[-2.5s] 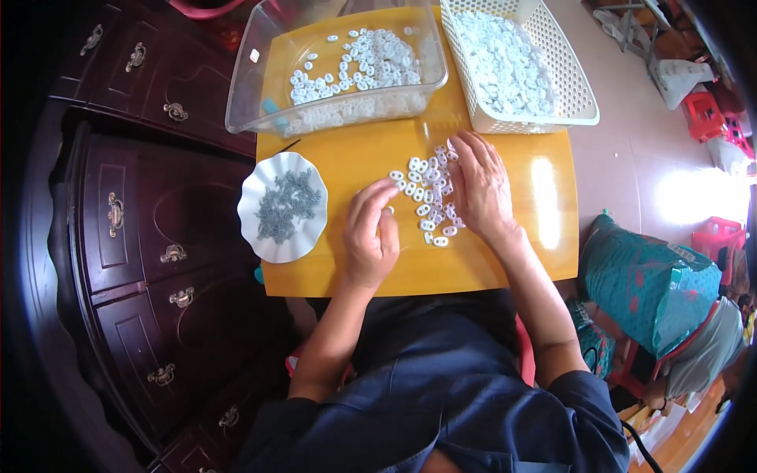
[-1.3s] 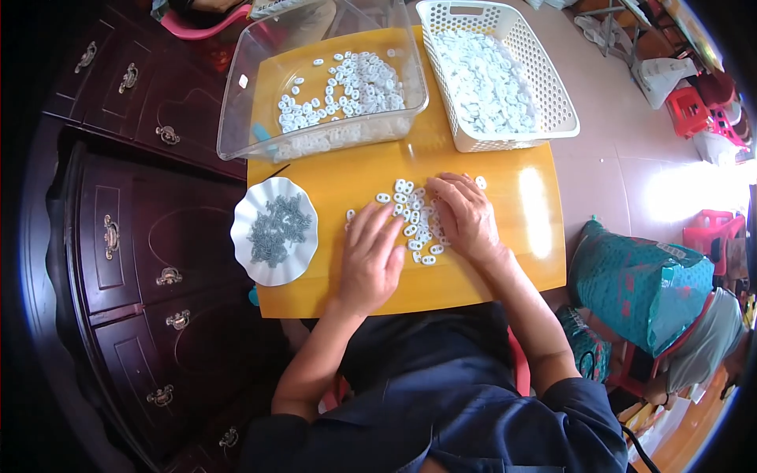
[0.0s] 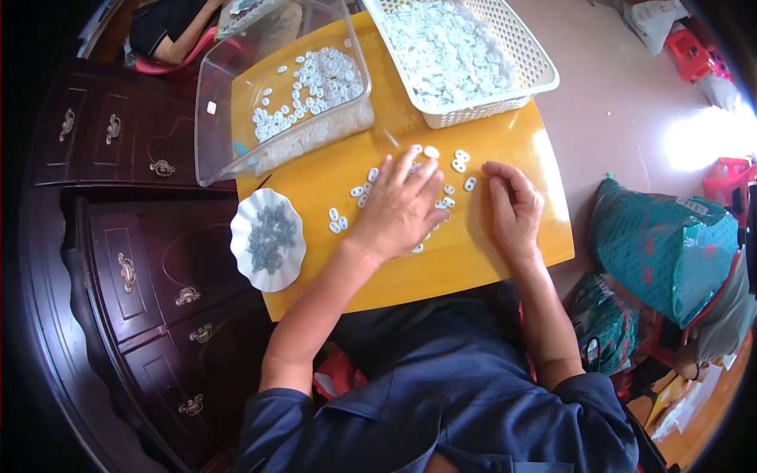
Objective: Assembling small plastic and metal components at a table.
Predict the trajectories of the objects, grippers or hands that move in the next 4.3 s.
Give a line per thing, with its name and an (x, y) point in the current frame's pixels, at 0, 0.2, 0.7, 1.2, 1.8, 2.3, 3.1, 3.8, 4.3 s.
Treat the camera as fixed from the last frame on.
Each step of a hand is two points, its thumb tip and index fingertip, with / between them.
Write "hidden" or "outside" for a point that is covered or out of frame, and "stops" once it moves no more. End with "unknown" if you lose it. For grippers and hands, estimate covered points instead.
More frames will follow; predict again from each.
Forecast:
pile of white oval plastic pieces: (433, 193) (423, 203) (396, 204) (398, 198) (396, 204) (395, 202) (385, 201) (390, 208) (416, 200)
left hand: (440, 214)/(439, 175) (402, 205)/(412, 175) (302, 254)/(300, 234) (272, 268)/(263, 250) (285, 254)/(273, 231) (284, 254)/(280, 240) stops
right hand: (499, 180)/(493, 169) (500, 180)/(494, 169) (421, 193)/(409, 178) (426, 180)/(417, 170) (425, 177)/(414, 162) (414, 207)/(417, 199) (407, 201)/(402, 199) (434, 214)/(428, 199) (478, 219)/(475, 211)

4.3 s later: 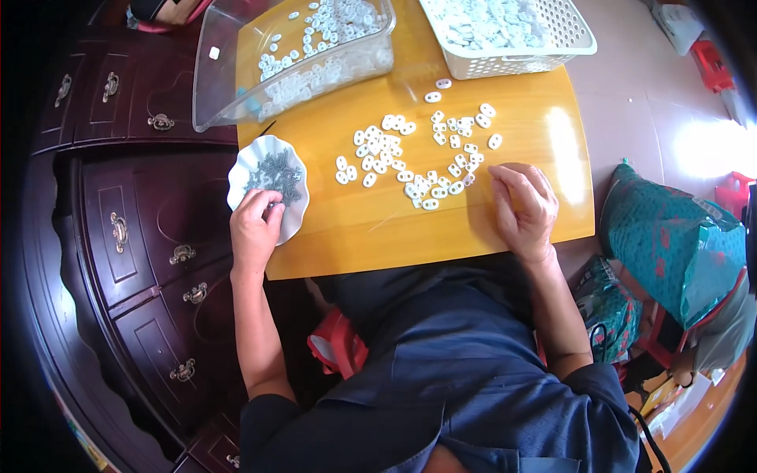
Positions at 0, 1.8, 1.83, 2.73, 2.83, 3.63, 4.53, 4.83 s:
left hand: (281, 206)/(278, 198) (434, 156)/(438, 151) (435, 155)/(437, 151) (419, 175)/(418, 165) (428, 188)/(427, 177) (432, 286)/(431, 279) (389, 244)/(389, 237) (257, 208)/(255, 201)
right hand: (500, 181)/(498, 171) (495, 181)/(495, 171) (495, 182)/(495, 172) (499, 184)/(496, 179) (483, 194)/(481, 187) (446, 268)/(430, 272) (424, 263)/(411, 259) (431, 250)/(421, 246)

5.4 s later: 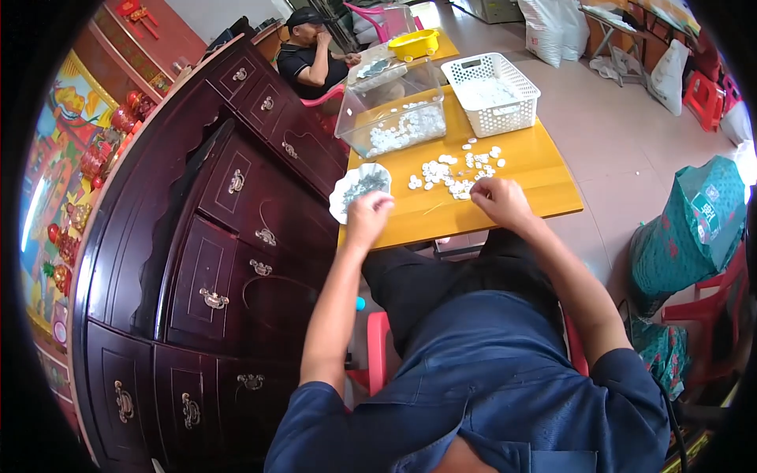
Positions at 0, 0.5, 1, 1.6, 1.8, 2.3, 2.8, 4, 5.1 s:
left hand: (389, 203)/(389, 199) (440, 237)/(440, 233) (445, 238)/(446, 235) (440, 221)/(439, 215) (446, 203)/(443, 190) (452, 212)/(451, 209) (449, 215)/(450, 215) stops
right hand: (474, 193)/(475, 195) (471, 163)/(471, 166) (471, 165)/(475, 167) (464, 162)/(469, 165) (461, 184)/(464, 192) (459, 209)/(459, 218) (456, 212)/(456, 219) (478, 166)/(480, 168) (491, 166)/(497, 165)

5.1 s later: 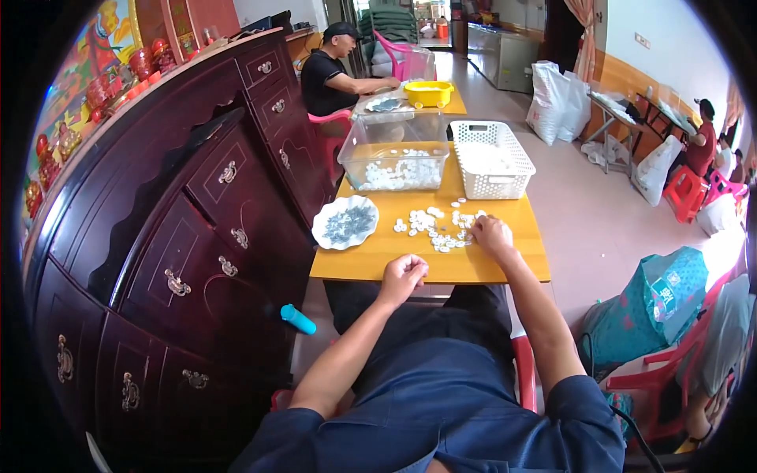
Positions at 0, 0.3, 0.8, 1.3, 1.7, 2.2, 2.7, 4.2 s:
white oval plastic shell with two holes: hidden (480, 228) (461, 255) (448, 277) stops
left hand: (425, 265)/(426, 268) (428, 265)/(428, 268) (443, 269)/(444, 271) (442, 272)/(443, 274) stops
right hand: (474, 228)/(479, 227) (478, 228)/(484, 228) (464, 256)/(462, 259) (453, 270)/(452, 271) (452, 275)/(450, 272) stops

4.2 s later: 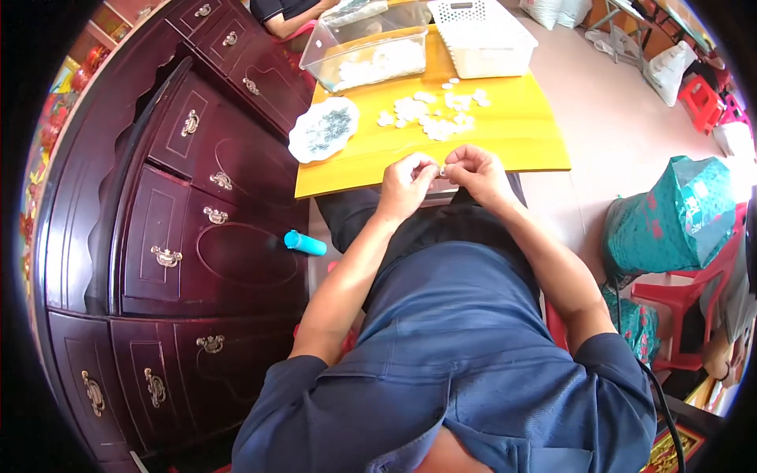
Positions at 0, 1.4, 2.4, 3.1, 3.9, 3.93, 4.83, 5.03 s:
white oval plastic shell with two holes: (442, 170) (463, 149) (447, 164) (453, 157) (447, 164) (448, 164) (442, 167) (443, 168)
white oval plastic cover: hidden (430, 129) (433, 156) (424, 158) (427, 158) stops
left hand: (435, 167)/(436, 168) (441, 135)/(441, 132) (433, 160)/(434, 150) (423, 158)/(426, 152) (428, 161)/(429, 153) (428, 161)/(430, 153) (436, 168)/(438, 157) (433, 167)/(435, 156)
right hand: (449, 169)/(449, 165) (469, 145)/(467, 139) (452, 161)/(449, 156) (460, 153)/(456, 150) (454, 161)/(450, 156) (454, 161)/(450, 156) (449, 165)/(444, 161) (449, 166)/(445, 161)

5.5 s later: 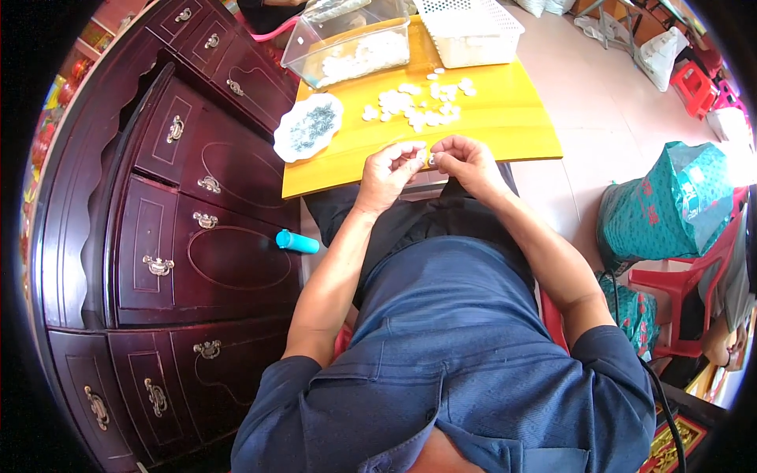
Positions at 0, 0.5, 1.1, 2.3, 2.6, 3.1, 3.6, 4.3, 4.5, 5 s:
white oval plastic shell with two holes: (432, 160) (432, 160) (432, 160) (428, 160) (431, 160) (426, 161) (428, 161) (427, 162) (433, 157) (489, 127)
white oval plastic cover: (421, 155) (422, 156) (423, 156) (425, 157) (427, 159) (424, 160) (425, 160) (424, 160) (433, 157) (489, 127)
left hand: (421, 160)/(423, 149) (422, 161)/(424, 149) (423, 160)/(424, 150) (425, 161)/(426, 149) (428, 166)/(429, 156) (429, 168)/(425, 148) (430, 165)/(426, 152) (428, 167)/(426, 156) (436, 170)/(435, 148) (431, 137)/(428, 122)

